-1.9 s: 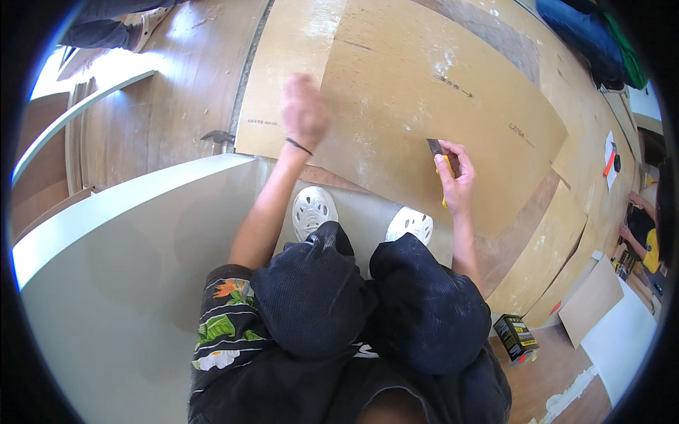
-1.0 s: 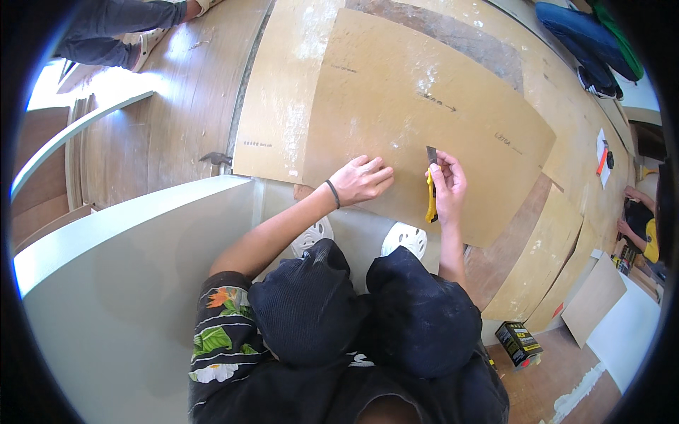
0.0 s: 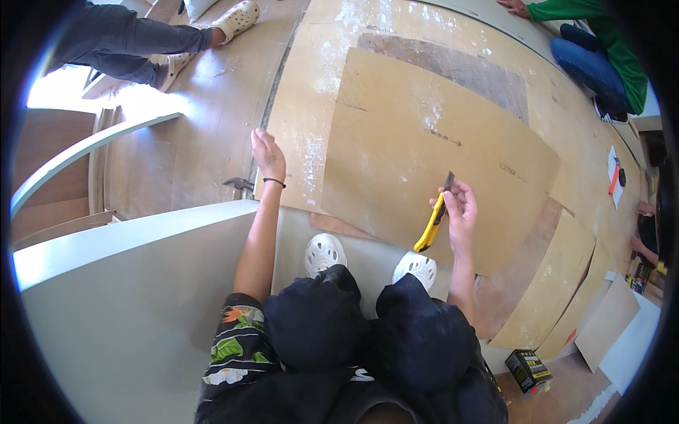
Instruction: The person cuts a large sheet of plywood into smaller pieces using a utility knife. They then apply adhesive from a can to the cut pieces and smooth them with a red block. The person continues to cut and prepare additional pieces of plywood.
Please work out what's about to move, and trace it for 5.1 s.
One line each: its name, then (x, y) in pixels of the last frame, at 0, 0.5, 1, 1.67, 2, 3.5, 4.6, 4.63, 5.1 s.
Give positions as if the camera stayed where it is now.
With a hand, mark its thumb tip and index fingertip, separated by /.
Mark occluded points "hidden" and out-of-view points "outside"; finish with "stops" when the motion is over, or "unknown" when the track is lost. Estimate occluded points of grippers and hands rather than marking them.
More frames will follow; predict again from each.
yellow utility knife: (436, 214) (442, 184) (454, 128) (432, 160) (428, 164) (430, 166) stops
left hand: (262, 131)/(265, 134) (365, 75)/(352, 79) (364, 72)/(340, 73) (372, 75)/(355, 58) (373, 75)/(356, 58) (367, 73)/(355, 54) (372, 71)/(362, 54) (377, 76)/(370, 62) (415, 125)/(417, 120)
right hand: (447, 191)/(449, 180) (446, 156)/(452, 143) (445, 128)/(455, 110) (427, 148)/(440, 129) (425, 146)/(439, 130) (426, 146)/(436, 131) (431, 145)/(442, 131) stops

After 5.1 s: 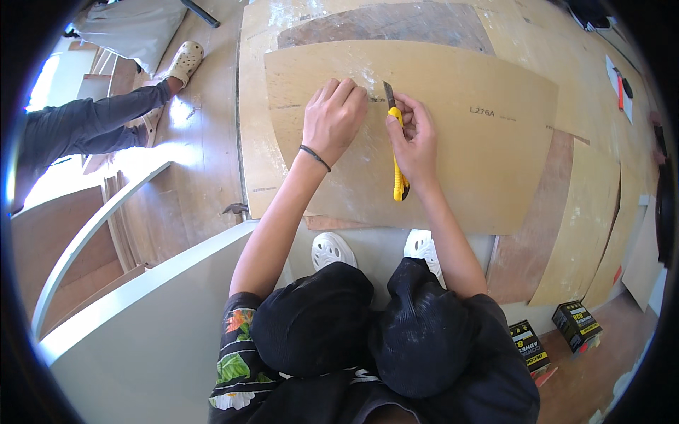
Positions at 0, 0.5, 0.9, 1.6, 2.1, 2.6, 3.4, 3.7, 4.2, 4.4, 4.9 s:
yellow utility knife: (397, 138) (396, 139) (398, 140) (395, 141) (395, 142) (395, 142) (417, 157) (425, 185) (421, 181) (429, 184) (484, 176)
left hand: (361, 102)/(360, 97) (285, 49)/(279, 54) (363, 61)/(344, 47) (352, 46)/(342, 42) (347, 42)/(342, 43) (251, 37)/(237, 30) (336, 47)/(329, 49) (338, 48)/(327, 50) (269, 18)/(270, 23) (215, 64)/(209, 59) (466, 71)/(454, 43)
right hand: (387, 119)/(392, 99) (386, 119)/(391, 99) (387, 121)/(390, 101) (385, 122)/(390, 101) (384, 123)/(390, 101) (385, 123)/(391, 102) (419, 138)/(408, 114) (428, 169)/(411, 141) (420, 161)/(405, 138) (430, 162)/(416, 140) (501, 160)/(493, 136)

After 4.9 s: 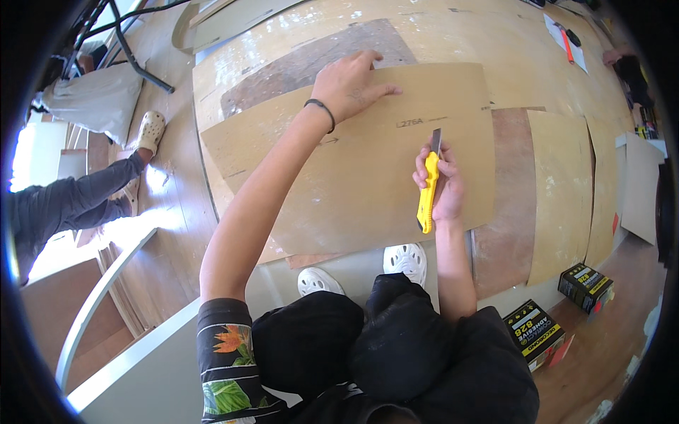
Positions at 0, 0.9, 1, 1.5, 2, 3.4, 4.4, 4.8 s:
yellow utility knife: (430, 182) (423, 181) (405, 184) (395, 212) (379, 214) (489, 269) (518, 206) (493, 216)
thin tan plywood sheet marked L276A: (366, 159) (366, 159) (366, 159) (366, 159) (366, 159) (366, 159) (379, 153) (370, 153)
left hand: (389, 87)/(373, 63) (204, 109)/(181, 114) (238, 127)/(214, 128) (213, 145)/(210, 142) (282, 140)/(283, 129) (278, 166)/(254, 142) (215, 214)/(188, 210) (250, 199)/(216, 188)
right hand: (442, 162)/(430, 141) (423, 158)/(408, 138) (399, 164)/(384, 144) (387, 190)/(378, 170) (367, 194)/(362, 171) (493, 259)/(491, 258) (536, 206)/(519, 194) (518, 219)/(490, 220)

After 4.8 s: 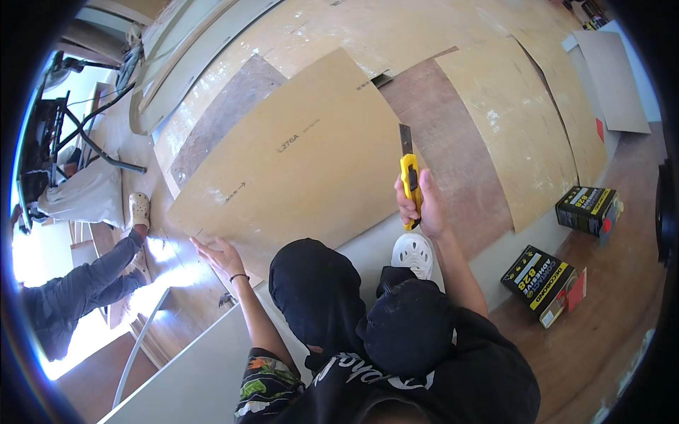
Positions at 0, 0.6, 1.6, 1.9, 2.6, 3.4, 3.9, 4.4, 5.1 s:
yellow utility knife: (410, 178) (424, 217) (414, 94) (382, 41) stops
thin tan plywood sheet marked L276A: (295, 167) (307, 165) (301, 165) (306, 167) (260, 138) (246, 152) (249, 156) (254, 157) (260, 154)
left hand: (216, 239)/(188, 239) (208, 252)/(189, 259) (209, 255)/(214, 253) (212, 265)/(221, 259) (180, 219)/(185, 214) (198, 228)/(204, 218) (213, 233)/(217, 223) (219, 233)/(223, 223) (222, 239)/(226, 231)
right hand: (427, 170)/(401, 184) (418, 226)/(436, 190) (416, 106)/(424, 92) (378, 46)/(399, 30) (326, 27)/(344, 18) (212, 189)/(204, 159) (195, 187)/(187, 162) (181, 207)/(170, 185) (188, 203)/(180, 175)

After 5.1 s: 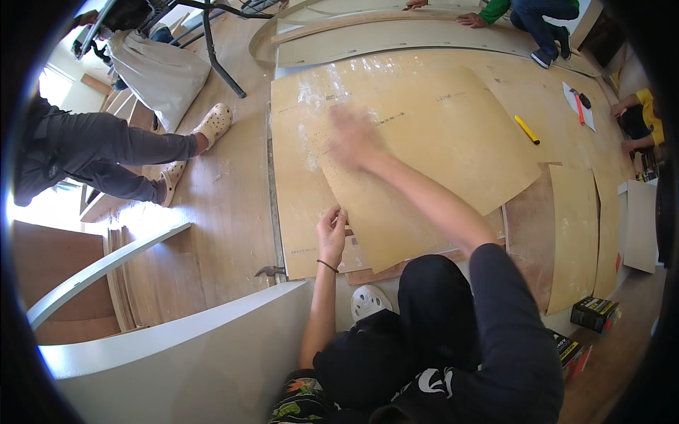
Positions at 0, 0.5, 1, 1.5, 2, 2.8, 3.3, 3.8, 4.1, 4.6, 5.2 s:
thin tan plywood sheet marked L276A: (430, 159) (414, 154) (415, 152) (415, 152) (415, 152) (415, 152) (415, 152) (381, 184) (387, 177) (398, 198) (398, 198)
black and yellow Decobond adhesive can: (564, 350) (564, 350) (564, 350) (564, 351) (604, 287) (506, 107) (534, 116) (528, 118) (524, 118) stops
flat red glue spreader: (580, 363) (580, 363) (580, 363) (580, 363) (607, 248) (321, 69) (361, 228) (282, 251) (280, 241) (358, 135) (410, 82)
left hand: (345, 211)/(348, 206) (329, 225)/(321, 212) (296, 163)/(288, 157) (584, 278)/(599, 275) (608, 267)/(607, 233) (324, 74)/(312, 63) (351, 228)/(351, 218) (275, 250)/(276, 243) (269, 241)/(268, 232) (343, 132)/(344, 124) (403, 79)/(402, 78)
right hand: (326, 152)/(331, 121) (293, 245)/(295, 237) (511, 317)/(517, 322) (546, 359)/(548, 383) (587, 295)/(616, 290) (513, 112)/(509, 41) (540, 106)/(553, 54) (537, 112)/(550, 55) (531, 114)/(535, 51) (524, 119)/(521, 53) (524, 123)/(515, 56)

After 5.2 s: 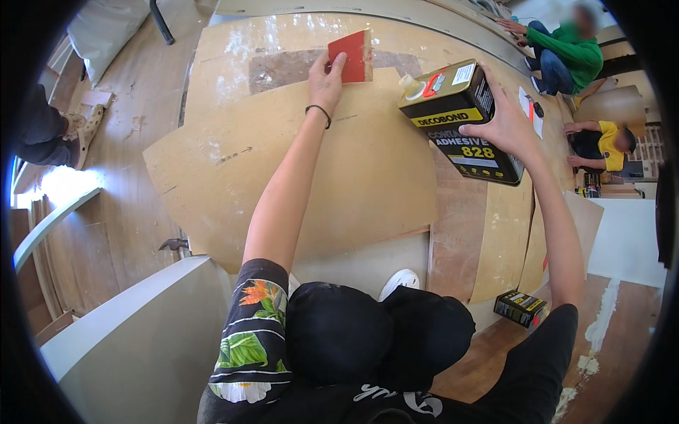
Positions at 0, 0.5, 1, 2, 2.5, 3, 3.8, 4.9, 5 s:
thin tan plywood sheet marked L276A: (302, 170) (302, 170) (302, 170) (302, 170) (302, 170) (302, 170) (322, 99) (262, 119) (260, 116)
black and yellow Decobond adhesive can: (464, 122) (462, 124) (465, 126) (466, 126) (464, 128) (497, 172) (463, 267) hidden hidden
flat red glue spreader: (351, 57) (362, 61) (375, 74) (386, 79) (392, 83) (348, 73) (290, 42) (318, 43) (319, 42)
left hand: (342, 53)/(342, 51) (359, 60)/(354, 53) (366, 81)/(365, 72) (371, 88)/(367, 80) (373, 91)/(373, 83) (354, 81)/(350, 70) (289, 46)/(294, 39) (293, 52)/(282, 39) (220, 95)/(201, 92)
right hand: (467, 129)/(482, 61) (464, 132)/(467, 62) (468, 129)/(464, 60) (471, 130)/(468, 59) (472, 133)/(474, 61) (505, 189)/(545, 165) (463, 268)/(471, 290) (314, 44)/(308, 38) (319, 42)/(313, 39)

